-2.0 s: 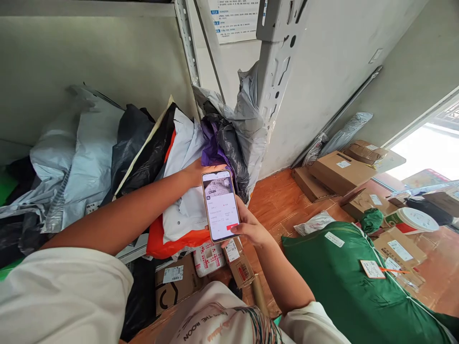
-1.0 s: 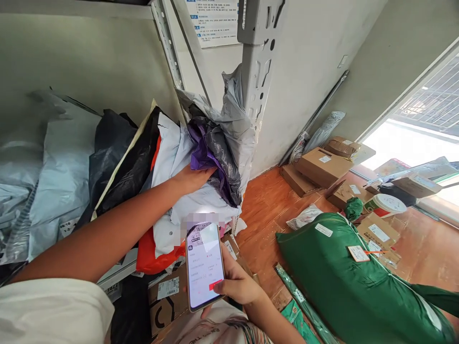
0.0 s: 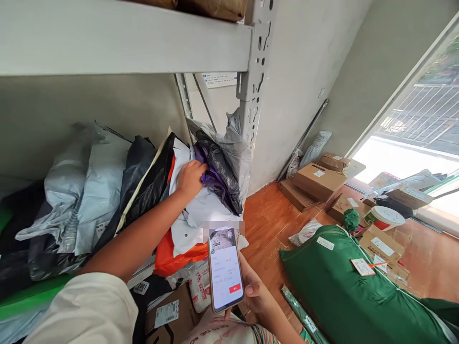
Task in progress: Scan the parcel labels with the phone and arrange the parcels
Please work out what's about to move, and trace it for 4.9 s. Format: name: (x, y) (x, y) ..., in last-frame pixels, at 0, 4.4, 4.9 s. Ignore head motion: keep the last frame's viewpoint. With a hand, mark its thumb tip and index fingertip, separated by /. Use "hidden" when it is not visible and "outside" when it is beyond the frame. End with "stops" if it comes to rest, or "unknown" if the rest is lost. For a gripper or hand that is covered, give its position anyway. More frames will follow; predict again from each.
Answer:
smartphone: (225, 268) (221, 199) (220, 219)
right hand: (244, 293)/(226, 245) (227, 204)/(221, 187) (227, 243)/(222, 207)

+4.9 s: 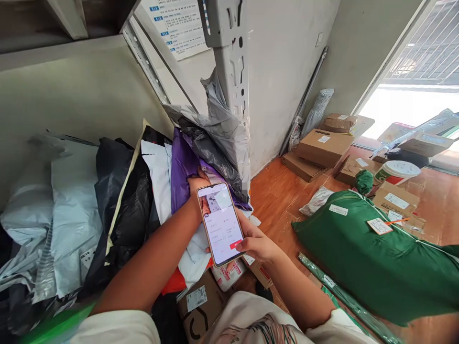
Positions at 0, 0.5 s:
smartphone: (221, 223) (252, 251)
right hand: (235, 251)/(222, 207) (273, 282)/(248, 228)

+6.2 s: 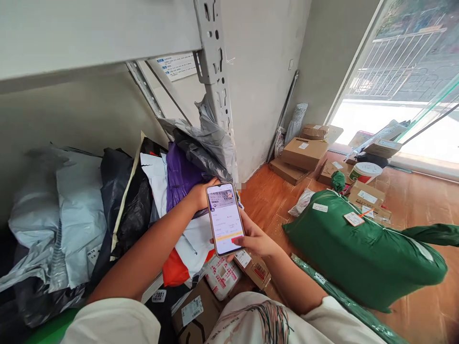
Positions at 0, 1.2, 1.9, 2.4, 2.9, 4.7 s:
smartphone: (225, 219) (232, 200) (223, 197) (225, 198) (229, 205) (272, 225)
glossy dark gray mailer bag: (202, 156) (189, 169) (186, 169) (187, 170) (197, 172) (197, 172)
white mailer bag: (192, 239) (192, 239) (192, 239) (192, 239) (180, 225) (198, 190)
orange mailer bag: (175, 269) (175, 269) (175, 269) (175, 269) (171, 260) (191, 212)
black mailer bag: (136, 208) (136, 208) (136, 208) (136, 208) (136, 208) (145, 172)
left hand: (220, 189)/(219, 182) (183, 215)/(189, 211) (182, 215)/(186, 215) (182, 215)/(186, 214) (212, 254)/(220, 225) (225, 215)/(213, 212)
right hand: (237, 245)/(228, 207) (245, 201)/(230, 191) (235, 190)/(220, 186) (236, 216)/(224, 186) (239, 231)/(230, 194) (275, 245)/(274, 212)

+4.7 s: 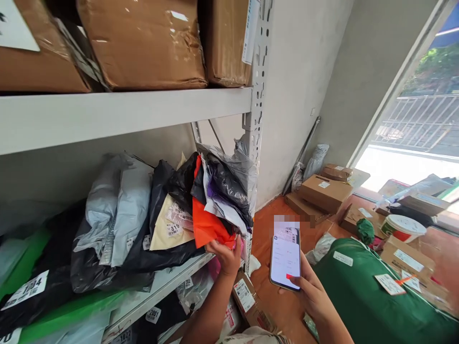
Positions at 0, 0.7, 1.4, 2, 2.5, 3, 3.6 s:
smartphone: (286, 254) (265, 261) (236, 289) (237, 290) (235, 288) (235, 290) (238, 292)
left hand: (240, 235)/(228, 230) (246, 263)/(252, 254) (222, 281)/(237, 277) (223, 288)/(232, 274) (220, 282)/(232, 273) (224, 299)/(230, 273) (227, 322)/(230, 275)
right hand: (288, 276)/(289, 242) (271, 288)/(267, 251) (238, 301)/(242, 280) (236, 290)/(239, 276) (242, 299)/(236, 281) (244, 305)/(236, 282) (241, 297)/(239, 284)

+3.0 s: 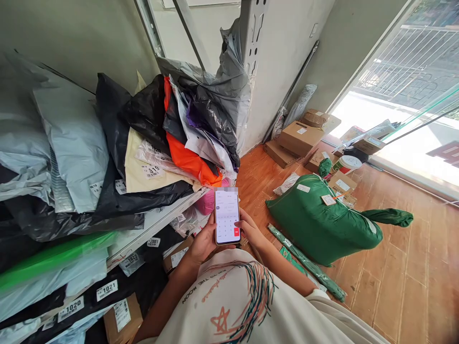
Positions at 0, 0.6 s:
left hand: (218, 223)/(221, 205) (223, 237)/(221, 206)

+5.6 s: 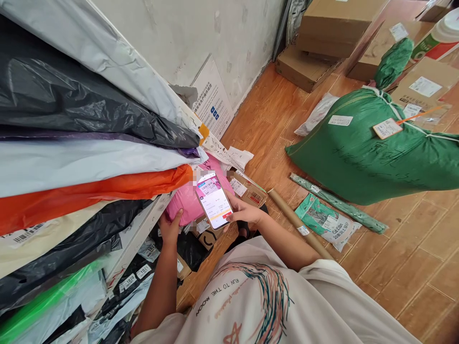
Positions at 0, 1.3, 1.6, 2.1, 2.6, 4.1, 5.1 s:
smartphone: (214, 200) (287, 209) (267, 211) (210, 232) (194, 253) outside outside
pink mailer bag: (191, 198) (207, 182) (195, 192) stops
left hand: (181, 209)/(166, 204) (208, 162)/(202, 158) (226, 202)/(225, 193) (198, 240)/(209, 223) (178, 264)/(195, 240) outside outside
right hand: (225, 222)/(213, 190) (297, 234)/(290, 199) (276, 229)/(269, 200) (212, 239)/(211, 223) (190, 257)/(195, 241) outside outside

